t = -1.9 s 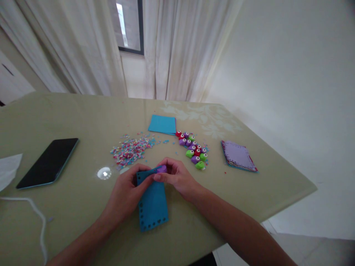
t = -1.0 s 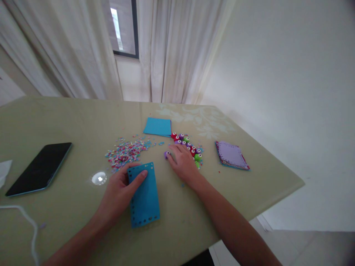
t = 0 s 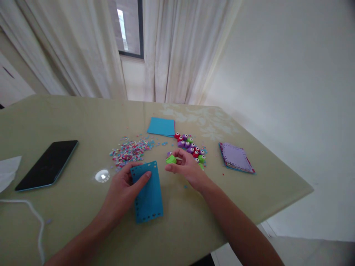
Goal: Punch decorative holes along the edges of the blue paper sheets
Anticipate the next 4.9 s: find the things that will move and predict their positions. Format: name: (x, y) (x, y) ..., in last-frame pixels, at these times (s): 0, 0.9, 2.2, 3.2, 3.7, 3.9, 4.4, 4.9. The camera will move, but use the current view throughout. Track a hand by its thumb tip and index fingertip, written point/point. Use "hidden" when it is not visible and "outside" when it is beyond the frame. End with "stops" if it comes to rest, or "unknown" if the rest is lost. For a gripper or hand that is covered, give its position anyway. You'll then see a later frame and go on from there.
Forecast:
green craft punch: (171, 160) (163, 170) (160, 173) stops
left hand: (152, 171)/(144, 166) (155, 174)/(150, 171) (156, 174)/(150, 175) (156, 174)/(152, 174) (156, 174)/(152, 173) (156, 175)/(152, 174) (156, 175)/(152, 176) (162, 180)/(159, 168)
right hand: (164, 167)/(172, 158) (154, 181)/(158, 170) (151, 185)/(156, 176) (150, 185)/(158, 176) (150, 184)/(158, 176) (150, 183)/(159, 176) (149, 186)/(162, 177) (149, 181)/(157, 177)

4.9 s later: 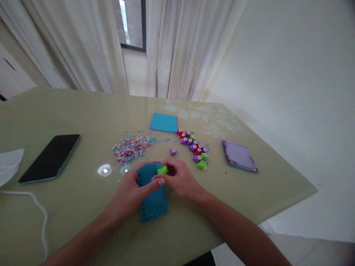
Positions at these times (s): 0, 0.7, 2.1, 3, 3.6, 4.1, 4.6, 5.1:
blue paper sheet with punched edges: (153, 192) (153, 189) (146, 180) (149, 184) (145, 178) (144, 179) (150, 182) (149, 184)
green craft punch: (162, 171) (162, 165) (152, 153) stops
purple craft punch: (184, 141) (184, 141) (184, 140) (169, 158) (162, 165) (161, 167) stops
left hand: (165, 176)/(161, 164) (161, 172)/(158, 163) (152, 162)/(149, 161) (156, 166)/(150, 173) (152, 164)/(148, 167) (152, 165)/(150, 166) (156, 168)/(153, 170) (155, 168)/(154, 165)
right hand: (151, 177)/(160, 174) (153, 173)/(159, 162) (183, 143)/(182, 136) (167, 163)/(165, 155) (152, 176)/(158, 164) (150, 178)/(156, 167) (150, 178)/(157, 168) (150, 177)/(156, 171)

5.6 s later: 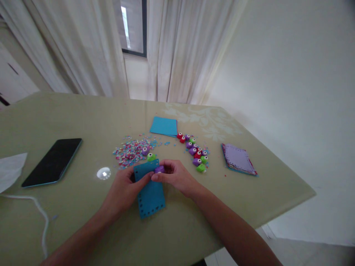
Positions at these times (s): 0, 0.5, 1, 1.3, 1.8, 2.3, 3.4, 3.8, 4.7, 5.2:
blue paper sheet with punched edges: (150, 188) (150, 189) (150, 188) (146, 180) (144, 186) (146, 179) (149, 180) (150, 181) stops
purple craft punch: (160, 170) (160, 170) (159, 168) (167, 159) (160, 159) stops
purple craft punch: (189, 146) (189, 146) (189, 146) (189, 146) (186, 147) (183, 148) (160, 167) stops
left hand: (156, 172)/(154, 171) (155, 172)/(154, 170) (154, 172)/(151, 173) (150, 167)/(146, 168) (149, 168)/(146, 168) (151, 167)/(146, 174) (154, 171)/(151, 177) (154, 170)/(155, 166) stops
right hand: (150, 181)/(155, 173) (148, 179)/(154, 173) (148, 178)/(156, 173) (160, 166)/(161, 158) (176, 151)/(174, 143) (181, 150)/(182, 147) (152, 179)/(157, 164) (151, 178)/(156, 165) stops

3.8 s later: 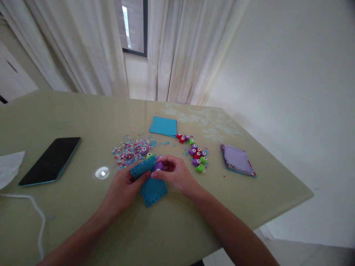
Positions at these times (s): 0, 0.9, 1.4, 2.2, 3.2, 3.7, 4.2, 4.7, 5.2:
blue paper sheet with punched edges: (149, 181) (149, 182) (149, 184) (146, 184) (140, 174) (140, 176) (142, 174) stops
purple craft punch: (159, 167) (158, 167) (157, 167) (156, 169) (168, 162) (161, 160) stops
purple craft punch: (192, 151) (192, 151) (192, 151) (192, 151) (192, 151) (193, 151) (181, 147) (161, 162) (161, 162)
left hand: (153, 170)/(154, 166) (153, 171)/(154, 167) (153, 171)/(154, 165) (157, 173)/(156, 172) (148, 166)/(146, 165) (147, 168)/(144, 168) (149, 168)/(145, 166) (153, 169)/(149, 170) (152, 169)/(149, 170)
right hand: (150, 178)/(155, 165) (150, 178)/(156, 165) (149, 177)/(156, 166) (148, 176)/(154, 167) (165, 166)/(165, 160) (192, 151)/(192, 150) (179, 152)/(180, 143) (155, 169)/(161, 161) (152, 172)/(162, 161)

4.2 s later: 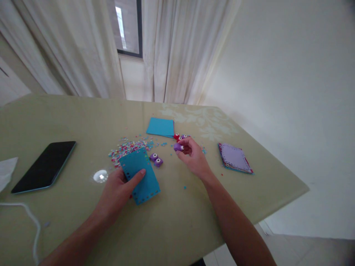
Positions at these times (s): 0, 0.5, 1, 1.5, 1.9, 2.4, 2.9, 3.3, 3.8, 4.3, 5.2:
purple craft punch: (178, 148) (157, 163) (158, 164) (157, 168) (155, 170) (156, 171) (156, 172) (156, 171) (156, 172) (158, 165) (162, 156)
right hand: (177, 152)/(177, 144) (152, 170)/(158, 162) (149, 174)/(160, 162) (147, 180)/(159, 166) (148, 183)/(153, 168) (145, 186)/(153, 169) (143, 185)/(151, 173) (144, 182)/(153, 172) (144, 180)/(152, 171) (149, 174)/(156, 161) (190, 146)/(190, 141)

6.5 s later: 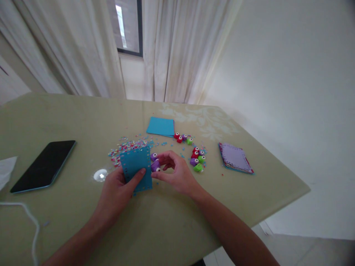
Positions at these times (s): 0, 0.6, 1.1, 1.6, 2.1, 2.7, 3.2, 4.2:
blue paper sheet with punched edges: (136, 170) (138, 171) (138, 171) (137, 171) (137, 171) (139, 171) (140, 168) (137, 163)
purple craft punch: (155, 166) (155, 170) (154, 172) (154, 172) (154, 173) (153, 173) (154, 170) (171, 154)
left hand: (147, 169)/(143, 169) (149, 172)/(145, 174) (150, 170)/(147, 169) (150, 170)/(148, 169) (149, 171)/(147, 169) (150, 170)/(148, 169) (155, 175)/(152, 170) (139, 162)/(141, 170)
right hand: (150, 175)/(156, 158) (145, 183)/(153, 169) (145, 187)/(150, 172) (146, 188)/(150, 172) (145, 190)/(149, 172) (144, 187)/(149, 174) (146, 177)/(151, 169) (166, 159)/(167, 151)

